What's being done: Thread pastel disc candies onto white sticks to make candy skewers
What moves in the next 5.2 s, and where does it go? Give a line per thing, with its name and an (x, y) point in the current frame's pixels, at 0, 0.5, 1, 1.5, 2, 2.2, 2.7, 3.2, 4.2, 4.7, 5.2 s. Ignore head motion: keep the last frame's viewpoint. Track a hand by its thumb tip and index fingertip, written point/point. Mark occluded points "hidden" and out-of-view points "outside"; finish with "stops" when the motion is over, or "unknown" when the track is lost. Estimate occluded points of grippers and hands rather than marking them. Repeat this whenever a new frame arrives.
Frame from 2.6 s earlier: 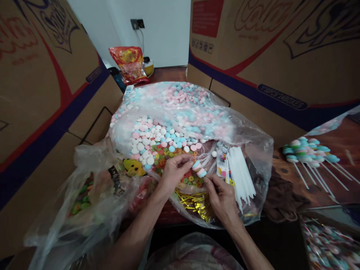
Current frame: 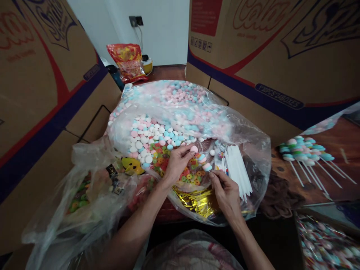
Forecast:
white stick with blue and white candies: (207, 167) (205, 168) (204, 167) (204, 164) (204, 165) (201, 164) (204, 162) (219, 165) hidden hidden hidden
pink disc candy: (194, 149) (195, 152) (197, 154) (198, 152) (197, 152) (194, 151) (197, 152) (209, 154) hidden hidden hidden
white disc candy: hidden hidden hidden hidden hidden hidden hidden hidden (214, 150) (207, 152) (201, 154)
left hand: (196, 151)/(196, 144) (193, 151)/(197, 147) (195, 154)/(199, 150) (196, 153)/(199, 148) (195, 153)/(198, 148) (194, 153)/(194, 149) (197, 156)/(195, 150) (205, 155)/(206, 148) (189, 143)/(192, 144) (214, 155)/(217, 159) (201, 152)/(200, 154)
right hand: (210, 174)/(207, 175) (209, 175)/(207, 180) (207, 173)/(205, 179) (207, 170)/(204, 174) (207, 172)/(202, 172) (207, 170)/(201, 173) (210, 169)/(204, 174) (223, 173)/(217, 175) (234, 170)/(233, 170) (230, 181)/(227, 179) (226, 177)/(220, 170)

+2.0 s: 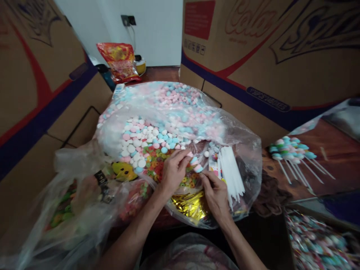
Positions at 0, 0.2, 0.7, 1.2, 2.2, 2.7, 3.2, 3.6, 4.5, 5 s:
white stick with blue and white candies: (197, 167) (195, 166) (198, 165) (213, 167) hidden hidden hidden hidden hidden hidden
pink disc candy: (190, 154) (187, 154) (191, 155) (203, 156) hidden hidden hidden hidden hidden hidden
white skewer stick: hidden hidden hidden hidden hidden (222, 169) (219, 171) (208, 173) (203, 175) (200, 174)
white disc candy: hidden hidden hidden hidden (207, 152) (200, 154) (194, 157) (196, 156) (193, 155) (193, 158)
left hand: (188, 156)/(191, 151) (187, 156)/(188, 151) (190, 158)/(188, 152) (198, 158)/(199, 151) (182, 146)/(186, 147) (208, 157)/(210, 161) (194, 155)/(194, 156) (195, 157)/(196, 158) (194, 157)/(195, 152) (193, 161)/(195, 154)
right hand: (201, 174)/(196, 175) (200, 173)/(195, 176) (203, 172)/(198, 177) (217, 175)/(210, 178) (227, 172)/(226, 172) (223, 182)/(220, 180) (219, 179)/(213, 172) (211, 179)/(207, 180) (207, 180)/(202, 181) (202, 177)/(197, 179)

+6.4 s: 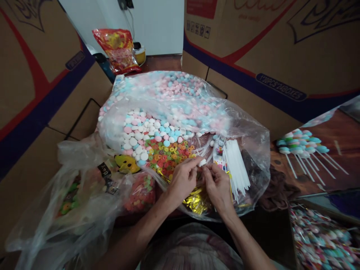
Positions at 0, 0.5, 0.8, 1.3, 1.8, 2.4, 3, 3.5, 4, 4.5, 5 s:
white skewer stick: (205, 170) (205, 170) (205, 170) (206, 167) (203, 167) (204, 168) (207, 169) (209, 166) (219, 169) (218, 170) (205, 156)
white disc candy: (202, 162) (202, 162) (203, 162) (204, 159) (200, 160) (201, 160) (205, 165) (206, 161) (217, 165) (217, 165) (203, 150)
orange ring candy: hidden hidden hidden (194, 147) (196, 151) (195, 150) (202, 161) (205, 158) (216, 160) (215, 159) (201, 146)
left hand: (195, 165)/(206, 157) (189, 147)/(191, 148) (193, 145)/(194, 146) (193, 146)/(196, 146) (195, 150)/(198, 146) (195, 148)/(195, 146) (205, 159)/(198, 153) (183, 138)/(187, 139) (213, 147)/(216, 151) (194, 151)/(198, 154) (191, 144)/(196, 145)
right hand: (203, 167)/(200, 171) (205, 169)/(202, 173) (205, 169)/(202, 173) (208, 170)/(203, 164) (204, 171)/(200, 166) (205, 171)/(200, 172) (206, 170)/(203, 175) (208, 168)/(206, 174) (218, 171)/(214, 177) (217, 172)/(214, 175) (203, 157)/(201, 161)

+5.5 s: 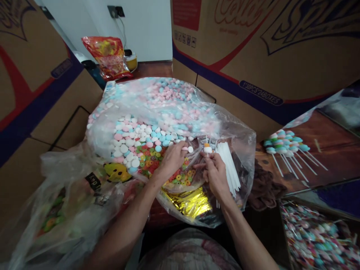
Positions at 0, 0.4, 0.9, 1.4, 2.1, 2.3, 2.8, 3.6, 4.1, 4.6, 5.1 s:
white skewer stick: (202, 156) (207, 153) (207, 153) (200, 173) (193, 173) (191, 172) (194, 175) (204, 175) (206, 174) (198, 175) (197, 174)
white disc candy: (201, 150) (206, 146) (206, 146) (196, 168) (190, 169) (188, 169) (191, 171) (202, 171) (204, 171) (197, 173) (196, 173)
orange ring candy: (199, 145) (205, 140) (205, 142) (194, 164) (186, 164) (186, 163) (189, 168) (200, 168) (202, 168) (194, 168) (193, 169)
pink disc candy: (190, 149) (191, 149) (190, 153) (184, 151) (184, 154) (184, 156) (188, 166) (198, 164) (200, 164) (191, 163) (190, 164)
red-orange ring candy: hidden hidden hidden hidden hidden hidden hidden hidden (188, 157) (182, 152) (184, 154)
left hand: (185, 149)/(188, 150) (190, 149)/(192, 151) (189, 155)/(193, 151) (184, 152)/(187, 148) (181, 156)/(186, 150) (181, 157)/(187, 151) (186, 167)/(193, 159) (186, 161)/(189, 160) (187, 161)/(190, 160) (185, 152)/(187, 149) (188, 157)/(187, 152)

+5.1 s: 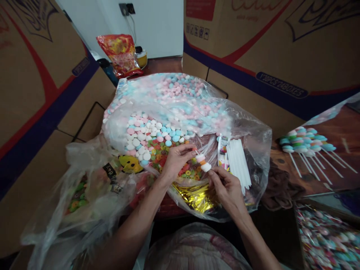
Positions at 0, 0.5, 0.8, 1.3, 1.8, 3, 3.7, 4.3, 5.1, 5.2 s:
white skewer stick: (208, 169) (207, 168) (206, 169) (205, 160) (209, 165) (213, 167) (211, 169) (209, 169) (206, 166) (205, 165)
white disc candy: (206, 167) (205, 167) (205, 167) (204, 159) (208, 164) (211, 166) (211, 169) (209, 168) (205, 165) (204, 165)
pink disc candy: (200, 158) (199, 158) (201, 163) (200, 152) (205, 156) (208, 158) (206, 160) (203, 160) stops
red-orange ring candy: (195, 149) (196, 152) (199, 160) (198, 148) (203, 153) (206, 154) (204, 156) stops
white disc candy: hidden hidden hidden hidden (191, 139) (201, 151) (197, 149) (198, 150) (203, 153) (203, 154)
left hand: (198, 151)/(197, 147) (198, 151)/(196, 148) (203, 157)/(195, 151) (180, 141)/(183, 140) (192, 141)/(192, 141) (202, 149)/(200, 152) (197, 147)/(198, 145) (197, 148)/(199, 145) (200, 153)/(205, 150) (200, 153)/(206, 150)
right hand: (210, 171)/(207, 177) (209, 171)/(208, 179) (208, 170)/(207, 179) (207, 163)/(207, 173) (212, 168)/(211, 176) (214, 171)/(213, 178) (214, 173)/(212, 180) (211, 171)/(210, 180) (207, 168)/(210, 178) (206, 166)/(209, 177)

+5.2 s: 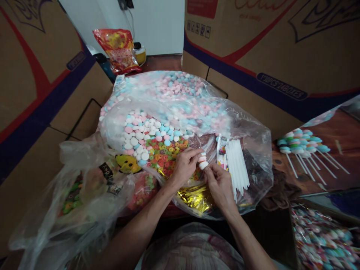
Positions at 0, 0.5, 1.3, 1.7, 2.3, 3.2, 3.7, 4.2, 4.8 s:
white skewer stick: (205, 166) (208, 163) (322, 143) (316, 143) hidden hidden hidden hidden hidden
white skewer stick: hidden hidden hidden hidden (227, 159) (233, 158) (218, 161) (217, 162) (223, 165)
blue and white disc candy: hidden hidden hidden hidden hidden (189, 137) (198, 143) (211, 157) hidden
left hand: (200, 153)/(206, 151) (198, 149)/(199, 143) (198, 148)/(193, 142) (198, 149)/(196, 144) (184, 141)/(187, 143) (188, 139)/(188, 142) (197, 146)/(199, 147) (210, 152)/(208, 154) (209, 157)/(210, 162)
right hand: (206, 167)/(208, 178) (210, 168)/(205, 167) (328, 150)/(315, 150) (324, 153)/(323, 146) (225, 161)/(224, 162) (234, 163)/(229, 165) (219, 166)/(215, 169) (219, 165)/(214, 166) (225, 168)/(220, 168)

